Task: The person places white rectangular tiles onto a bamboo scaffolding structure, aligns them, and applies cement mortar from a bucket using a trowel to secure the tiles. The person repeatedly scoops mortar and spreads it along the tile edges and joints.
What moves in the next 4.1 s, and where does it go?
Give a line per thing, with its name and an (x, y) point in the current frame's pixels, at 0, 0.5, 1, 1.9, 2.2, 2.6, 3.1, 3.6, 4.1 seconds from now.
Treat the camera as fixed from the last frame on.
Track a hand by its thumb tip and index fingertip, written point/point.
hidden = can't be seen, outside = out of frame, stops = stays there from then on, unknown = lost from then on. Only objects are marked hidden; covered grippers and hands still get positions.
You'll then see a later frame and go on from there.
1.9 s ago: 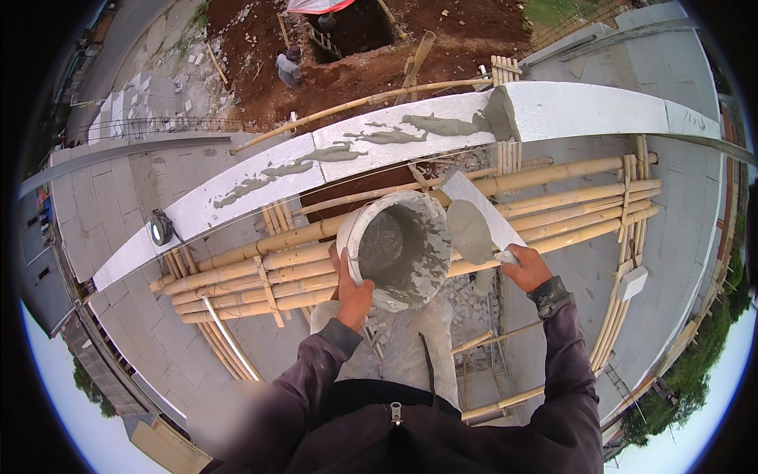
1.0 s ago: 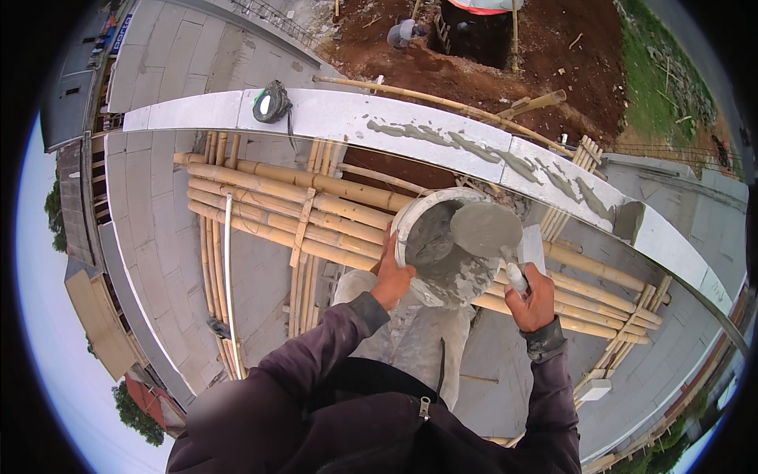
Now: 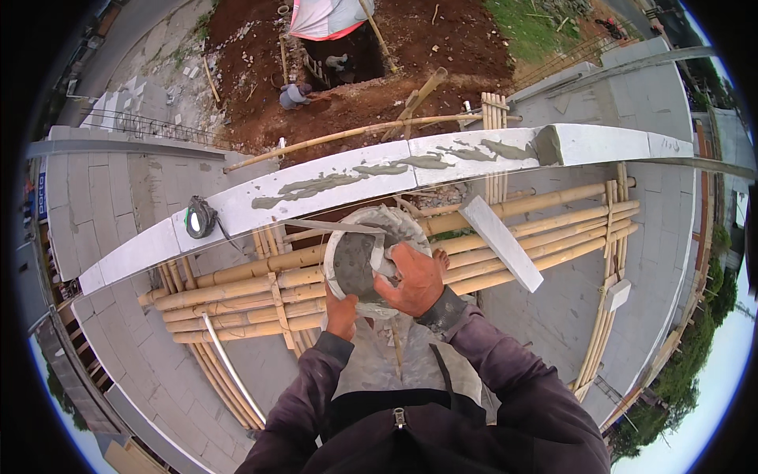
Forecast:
mortar bucket: (373, 261) (537, 240) (584, 232) (566, 243) stops
round-bladed trowel: (379, 252) (476, 257) (559, 244) stops
white rectangular block: (502, 243) (502, 243) (502, 243) (485, 245) (454, 291) (419, 281) (394, 136) (409, 151) (412, 141)
left hand: (356, 300)/(338, 271) (523, 246)/(522, 229) (573, 230)/(570, 225) (514, 246)/(530, 234) (508, 293)/(518, 258) (490, 337)/(550, 268) (368, 191)/(403, 119) (383, 195)/(410, 134) (397, 186)/(423, 125)
right hand: (380, 279)/(392, 262) (557, 278)/(561, 274) (516, 313)/(516, 312) (527, 286)/(540, 278) (542, 300)/(549, 264) (582, 308)/(597, 250) (505, 163)/(490, 103) (502, 170)/(484, 118) (505, 150)/(494, 109)

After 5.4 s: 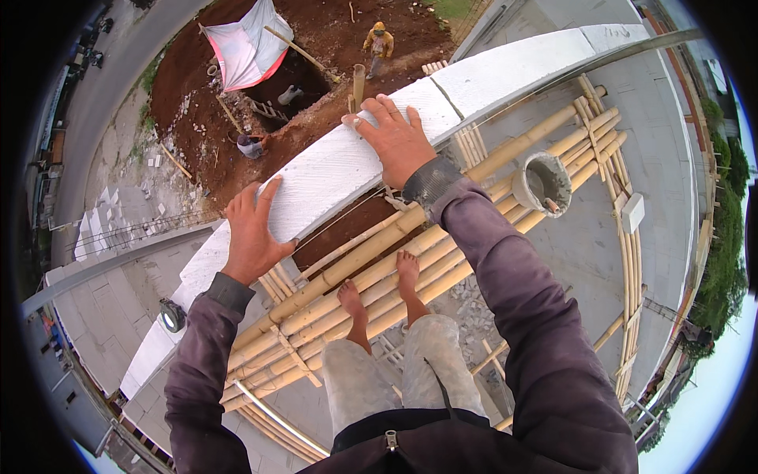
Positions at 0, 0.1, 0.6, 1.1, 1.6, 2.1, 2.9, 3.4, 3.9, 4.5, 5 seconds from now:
white rectangular block: (324, 178) (333, 183) (347, 201) (358, 185) (360, 182) (348, 195) (335, 145) stops
wooden-handled hatchet: hidden hidden hidden hidden hidden hidden hidden (107, 375) (107, 375) (95, 362) (96, 366)
left hand: (292, 241)/(281, 174) (285, 247)/(275, 188) (249, 345)/(219, 337) (252, 332)/(206, 300) (246, 329)/(206, 297) (242, 317)/(202, 291) outside outside (174, 460)/(170, 459) (101, 368)/(100, 369) (101, 373)/(100, 375)
right hand: (395, 152)/(352, 116) (391, 157)/(351, 126) (360, 240)/(295, 192) (339, 265)/(269, 237) (339, 262)/(274, 229) (326, 264)/(266, 234) (253, 402)/(238, 397) (227, 407)/(229, 399) (190, 411)/(194, 407) (252, 456)/(260, 458) (230, 446)/(236, 447)

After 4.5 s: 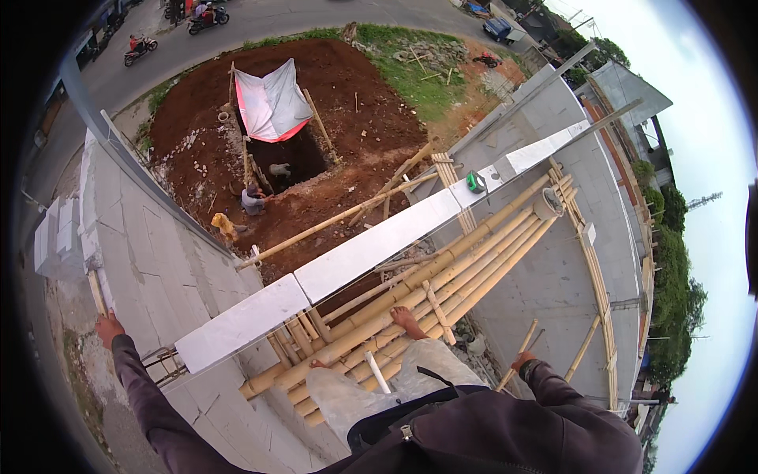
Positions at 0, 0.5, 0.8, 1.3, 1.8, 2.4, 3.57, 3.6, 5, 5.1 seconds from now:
wooden-handled hatchet: (97, 294) (133, 276) (450, 238) (568, 229) (558, 210) (553, 162) (557, 159) (557, 158) (557, 171) (558, 176)
left hand: (108, 310)/(100, 315) (141, 295)/(127, 303) (469, 261)/(456, 266) (570, 195)/(565, 186) (556, 157)/(552, 135) (555, 154)/(554, 134) (555, 154)/(555, 133) (555, 154)/(555, 134) stops
right hand: (512, 365)/(518, 364) (502, 350)/(504, 351) (506, 252)/(499, 263) (574, 219)/(572, 219) (568, 197)/(564, 198) (565, 157)/(561, 157) (567, 153)/(564, 153) (567, 153)/(564, 153) (563, 158)/(562, 160) (564, 163)/(563, 165)

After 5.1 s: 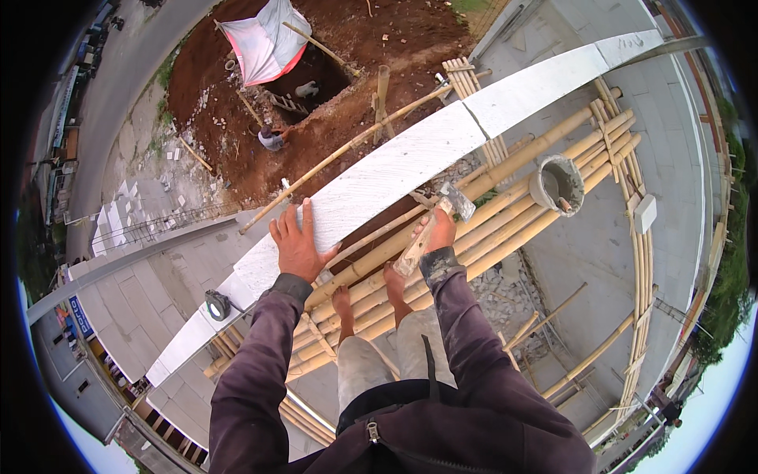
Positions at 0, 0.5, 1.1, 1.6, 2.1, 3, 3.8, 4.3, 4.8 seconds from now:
wooden-handled hatchet: (430, 229) (451, 298) (347, 316) (252, 257) (271, 254) (244, 321) (227, 332) (252, 330) (311, 312)
left hand: (337, 248)/(305, 201) (302, 265)/(269, 246) (281, 319)/(249, 304) (292, 310)/(253, 284) (290, 304)/(256, 286) (301, 331)/(307, 321) (297, 307)/(306, 299) (285, 311)/(293, 301) (328, 310)/(321, 298)
right hand: (439, 206)/(434, 210) (446, 287)/(448, 286) (339, 323)/(341, 304) (248, 266)/(253, 251) (267, 260)/(274, 249) (243, 321)/(237, 316) (230, 336)/(226, 329) (246, 331)/(247, 322) (315, 327)/(317, 314)

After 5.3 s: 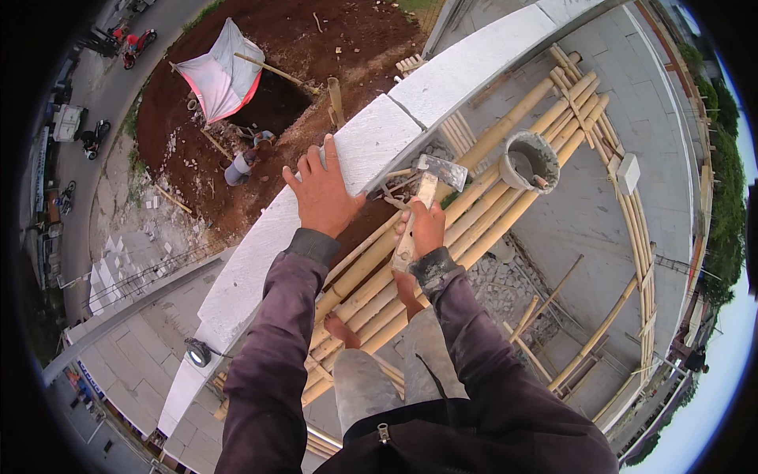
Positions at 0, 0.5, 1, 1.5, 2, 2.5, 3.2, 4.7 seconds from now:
wooden-handled hatchet: (422, 204) (437, 175) (438, 159) (435, 156) (435, 154) (435, 156) (477, 210) (455, 179)
left hand: (361, 194)/(328, 137) (407, 150)/(380, 93) (444, 117)/(426, 62) (444, 115)/(426, 62) unknown
right hand: (414, 198)/(414, 200) (431, 166)/(427, 169) (430, 150)/(425, 154) (428, 149)/(423, 154) (430, 146)/(425, 150) (427, 149)/(423, 155) (468, 217)/(467, 215) (442, 184)/(442, 187)

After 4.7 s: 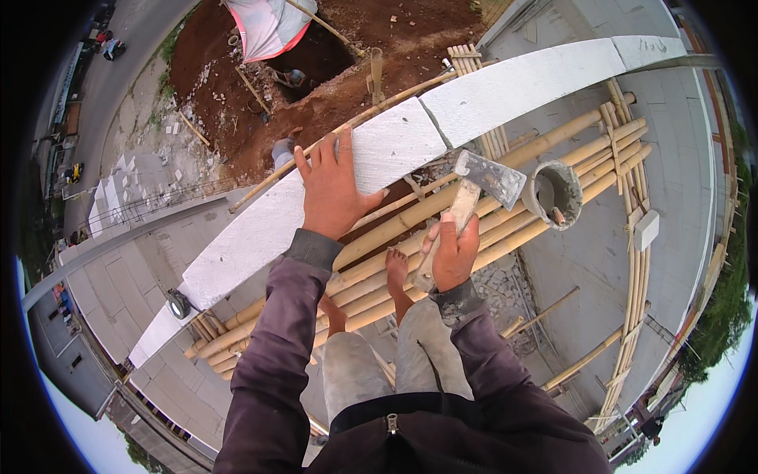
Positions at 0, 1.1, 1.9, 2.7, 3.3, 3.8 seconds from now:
wooden-handled hatchet: (462, 211) (435, 198) (440, 177) (456, 253) (446, 186) (446, 173)
left hand: (380, 194)/(346, 130) (424, 123)/(393, 84) (460, 138)/(448, 71) (409, 138)/(394, 99) (461, 92)/(434, 90) (468, 89)/(447, 88)
right hand: (446, 214)/(445, 214) (431, 185)/(429, 188) (428, 167)/(429, 169) (443, 254)/(446, 255) (448, 171)/(441, 175) (440, 164)/(433, 166)

